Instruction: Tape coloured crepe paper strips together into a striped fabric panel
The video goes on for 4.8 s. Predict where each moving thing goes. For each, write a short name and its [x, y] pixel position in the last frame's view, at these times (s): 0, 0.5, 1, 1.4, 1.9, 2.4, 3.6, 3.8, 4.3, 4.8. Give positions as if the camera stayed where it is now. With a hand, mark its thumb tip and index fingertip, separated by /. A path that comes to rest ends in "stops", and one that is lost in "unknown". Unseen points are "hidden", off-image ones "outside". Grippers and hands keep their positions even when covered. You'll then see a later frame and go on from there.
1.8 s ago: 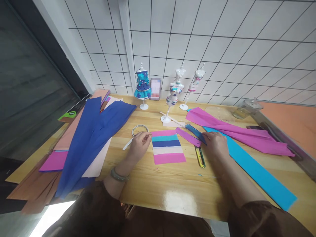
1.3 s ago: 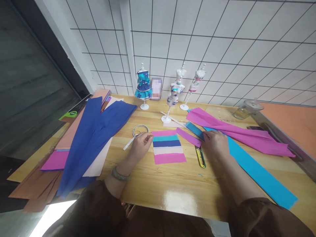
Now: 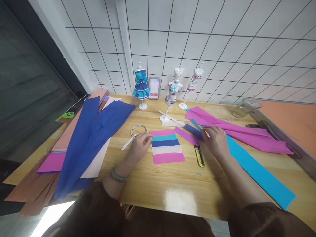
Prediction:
short turquoise crepe paper strip: [198, 126] [173, 164] [173, 174] [174, 173] [173, 175] [173, 171] [174, 168] [171, 164] stops
left hand: [152, 138]/[154, 138] [155, 142]/[157, 140] [159, 149]/[161, 146] [160, 150]/[161, 147] [162, 174]/[159, 157] [140, 158]/[143, 151] [164, 166]/[170, 153] [159, 162]/[163, 149] [158, 164]/[161, 150] [157, 165]/[160, 149]
right hand: [203, 133]/[201, 132] [184, 171]/[178, 169] [184, 183]/[177, 178] [192, 171]/[188, 163] [189, 171]/[183, 165] [192, 176]/[186, 172] [187, 165]/[189, 153] [186, 161]/[188, 150] [184, 161]/[189, 149] [184, 160]/[189, 148]

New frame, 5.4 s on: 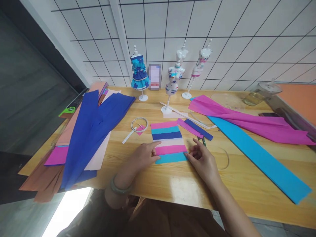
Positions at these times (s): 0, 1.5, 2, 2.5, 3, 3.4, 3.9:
striped crepe paper panel: [167, 138] [168, 144] [169, 144] [170, 144] [173, 146] [175, 145] [171, 142]
left hand: [158, 157]/[161, 143] [157, 155]/[161, 143] [158, 154]/[161, 143] [159, 151]/[160, 142] [156, 140]/[155, 142] [156, 139]/[156, 145] [157, 139]/[153, 137]
right hand: [186, 152]/[193, 139] [185, 159]/[180, 153] [187, 158]/[182, 152] [189, 157]/[183, 153] [190, 157]/[186, 150] [195, 158]/[186, 153] [218, 140]/[214, 134]

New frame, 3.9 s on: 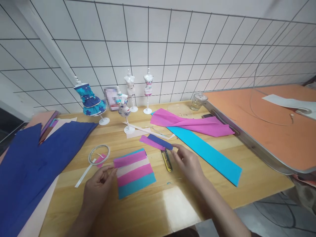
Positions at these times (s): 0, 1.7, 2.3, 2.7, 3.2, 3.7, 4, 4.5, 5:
roll of white tape: [99, 155] [100, 155] [110, 151] [157, 157] [162, 155] [163, 156] [163, 157] [163, 158] [165, 160]
left hand: [116, 170]/[113, 168] [97, 168]/[100, 167] [100, 170]/[103, 168] [157, 179]/[158, 180] [163, 172]/[164, 174] [164, 174]/[165, 174] [164, 174]/[166, 174] stops

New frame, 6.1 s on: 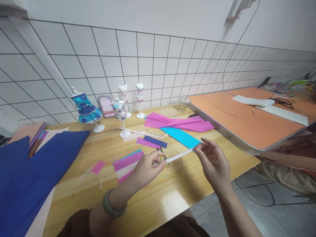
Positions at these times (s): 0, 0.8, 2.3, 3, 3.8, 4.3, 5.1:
roll of white tape: [159, 160] [153, 157] [103, 213] [100, 209] [100, 208] [103, 211] [142, 199]
cut strip of white tape: [179, 155] [178, 153] [142, 190] [140, 189] [140, 188] [141, 190] [170, 176]
left hand: [165, 162]/[166, 158] [158, 157]/[162, 151] [119, 206]/[120, 205] [120, 202]/[119, 202] [118, 201]/[119, 201] [116, 204]/[121, 194] [155, 195]/[159, 189]
right hand: [197, 150]/[200, 139] [197, 150]/[205, 139] [157, 176]/[158, 163] [157, 175]/[158, 163] [158, 175]/[158, 161] [161, 175]/[164, 161] [189, 157]/[195, 139]

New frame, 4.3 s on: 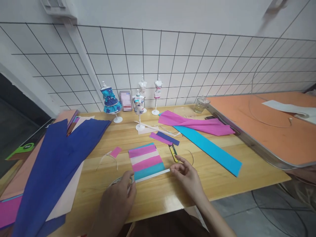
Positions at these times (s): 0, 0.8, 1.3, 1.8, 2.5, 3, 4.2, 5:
roll of white tape: [121, 185] [155, 183] [156, 177] [156, 160] [158, 145] [155, 145] [158, 147] [159, 147]
yellow and black thread snips: [174, 153] [174, 153] [174, 148] [183, 158] [183, 151] [174, 148] stops
cut strip of white tape: [153, 176] [181, 169] [163, 158] [160, 146] [172, 138] [169, 137] [175, 139] [174, 136]
left hand: [131, 182]/[135, 176] [165, 182]/[169, 179] [154, 170]/[155, 170] [157, 152]/[157, 152] [171, 145]/[171, 143] [169, 144]/[169, 141] [171, 151]/[173, 144] [171, 150]/[173, 144]
right hand: [172, 167]/[175, 156] [203, 155]/[211, 139] [176, 151]/[176, 143] [190, 160]/[184, 158] [188, 157]/[185, 156] [179, 153]/[177, 150] [178, 156]/[175, 153] [179, 155]/[176, 154]

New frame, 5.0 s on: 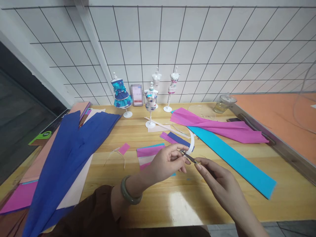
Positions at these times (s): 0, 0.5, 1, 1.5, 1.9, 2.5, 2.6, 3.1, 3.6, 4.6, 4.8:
roll of white tape: [175, 157] [170, 148] [171, 154] [135, 132] stops
yellow and black thread snips: [191, 159] [207, 162] [201, 150] [213, 150] [204, 151] [197, 139] [201, 138] [189, 155] [196, 155] [188, 169] [188, 169]
cut strip of white tape: [192, 142] [178, 145] [181, 151] [188, 147] [177, 157] [178, 165] [177, 166] [174, 138] [175, 144] [170, 139] [170, 140]
left hand: [188, 159]/[189, 152] [179, 150]/[182, 142] [180, 157]/[186, 148] [142, 134]/[144, 134] [173, 154]/[171, 159] [170, 171]/[172, 172] [172, 169]/[172, 169] [175, 147]/[173, 148] [177, 151]/[178, 156] [181, 153]/[178, 156] [182, 154]/[179, 157]
right hand: [197, 166]/[192, 163] [204, 165]/[201, 159] [190, 148]/[190, 148] [199, 151]/[207, 158] [191, 155]/[196, 158] [194, 148]/[188, 143] [197, 144]/[191, 141] [177, 159]/[178, 161] [182, 160]/[187, 164] [189, 160]/[181, 173] [188, 161]/[182, 173]

